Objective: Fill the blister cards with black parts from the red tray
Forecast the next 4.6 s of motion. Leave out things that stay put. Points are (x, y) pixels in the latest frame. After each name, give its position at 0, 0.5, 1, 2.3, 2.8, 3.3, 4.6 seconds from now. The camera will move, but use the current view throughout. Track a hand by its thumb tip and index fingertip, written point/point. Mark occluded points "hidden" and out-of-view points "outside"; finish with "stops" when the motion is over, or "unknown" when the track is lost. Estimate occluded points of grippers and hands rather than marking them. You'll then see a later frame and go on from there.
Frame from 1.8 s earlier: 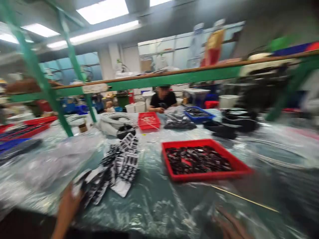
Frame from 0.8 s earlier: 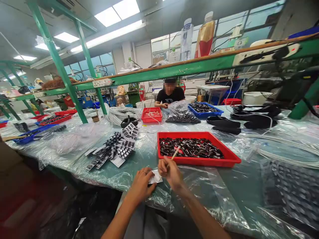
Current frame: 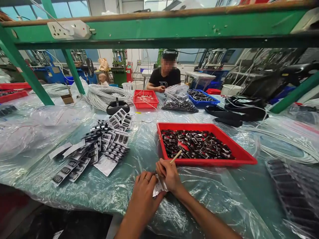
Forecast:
thin wooden stick: (172, 161) (174, 157) (170, 170) (197, 191) hidden hidden hidden
white-backed blister card: (159, 187) (155, 187) (154, 187) (150, 175) (179, 133) (179, 134) (173, 136)
left hand: (162, 190)/(160, 182) (158, 191)/(153, 175) (156, 189)/(154, 176) (150, 182)/(147, 163) (187, 126)/(183, 125) (180, 132)/(183, 131) (176, 130)/(176, 129)
right hand: (159, 158)/(167, 175) (161, 155)/(167, 172) (153, 166)/(161, 184) (200, 189)/(196, 187) (191, 128)/(185, 134) unknown

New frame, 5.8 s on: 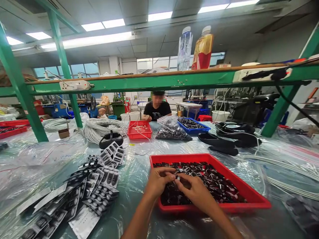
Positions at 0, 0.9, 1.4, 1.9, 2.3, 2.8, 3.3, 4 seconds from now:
thin wooden stick: hidden hidden hidden hidden outside (142, 214) (135, 212) outside
white-backed blister card: (176, 177) (134, 173) stops
white-backed blister card: hidden (103, 196) (102, 225) (145, 221) stops
left hand: (176, 176)/(176, 171) (104, 203)/(99, 184) (109, 231)/(107, 190) outside/(127, 219) outside outside outside outside
right hand: (175, 179)/(171, 179) (194, 210)/(190, 206) unknown

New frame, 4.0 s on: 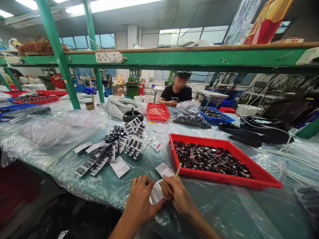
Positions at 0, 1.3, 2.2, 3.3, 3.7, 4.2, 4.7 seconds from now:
thin wooden stick: (176, 176) (169, 172) (165, 178) (235, 189) stops
white-backed blister card: (157, 193) (155, 193) (151, 194) (190, 143) (182, 145) (185, 147) (181, 143)
left hand: (161, 199)/(156, 182) (159, 196)/(153, 186) (155, 199)/(150, 188) (197, 142)/(197, 141) (187, 139)/(187, 139) (195, 145)/(192, 143) (188, 143)/(186, 143)
right hand: (162, 170)/(171, 186) (155, 173)/(165, 190) (151, 175)/(161, 194) (194, 146)/(192, 141) (204, 148)/(201, 143) (192, 151)/(194, 138) (202, 148)/(196, 147)

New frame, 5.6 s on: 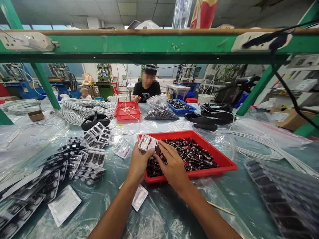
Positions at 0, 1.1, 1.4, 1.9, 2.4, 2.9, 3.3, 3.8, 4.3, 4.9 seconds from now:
thin wooden stick: (208, 202) (201, 203) (199, 203) (146, 177) (143, 176) (157, 186) (138, 181) (146, 191) (135, 186) (183, 207)
white-backed blister card: (148, 144) (113, 164) stops
white-backed blister card: (138, 196) (135, 191) (145, 207) (145, 208) (143, 211) (142, 211) (137, 215) (137, 216) (129, 222) (138, 190)
left hand: (156, 147)/(149, 140) (129, 196)/(137, 176) (147, 224)/(139, 196) (145, 221)/(139, 199) (146, 219)/(139, 199) (145, 230)/(135, 203) (139, 225)/(132, 208) outside/(131, 208) (130, 227)/(127, 213) (128, 208)/(121, 173)

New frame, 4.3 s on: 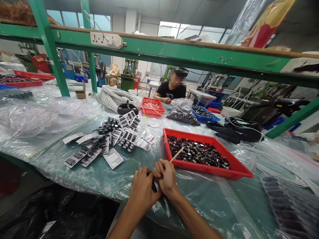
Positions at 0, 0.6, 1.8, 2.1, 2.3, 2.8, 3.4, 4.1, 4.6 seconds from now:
thin wooden stick: (172, 159) (199, 187) (202, 179) stops
white-backed blister card: (144, 144) (144, 144) (144, 144) (144, 144) (144, 144) (144, 144) (144, 144) (148, 144) (158, 141)
white-backed blister card: (155, 185) (170, 164) (186, 140) (185, 138) (183, 139) (179, 137) (175, 138) (152, 160) (157, 160)
left hand: (159, 187)/(157, 178) (166, 171)/(157, 150) (182, 138)/(183, 139) (184, 137)/(184, 138) (187, 139)/(186, 140) (180, 135)/(178, 136) (177, 142)/(172, 135) (146, 148)/(151, 142) (159, 168)/(165, 152)
right hand: (158, 160)/(165, 175) (208, 188)/(205, 187) (198, 141)/(194, 137) (187, 144)/(187, 135) (184, 145)/(186, 134) (192, 143)/(192, 135) (189, 145)/(184, 139) (195, 143)/(189, 137) (190, 148)/(184, 142)

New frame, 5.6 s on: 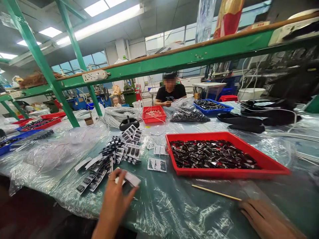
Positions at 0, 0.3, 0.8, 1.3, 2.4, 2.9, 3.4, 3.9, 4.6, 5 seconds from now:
thin wooden stick: (222, 194) (219, 195) (197, 175) (181, 166) (175, 167) (185, 175) (164, 175) (198, 185) (218, 178) (218, 178)
white-backed blister card: (130, 178) (162, 195) (173, 196) (173, 197) (168, 197) (169, 197) (162, 199) (164, 193) (184, 141) (187, 145)
left hand: (134, 183)/(128, 171) (167, 213)/(158, 190) (176, 206)/(171, 189) (176, 206)/(171, 189) (172, 207)/(166, 190) (173, 209)/(163, 188) (166, 205)/(162, 191) (160, 202)/(158, 180) (183, 140)/(182, 139) (184, 143)/(181, 142)

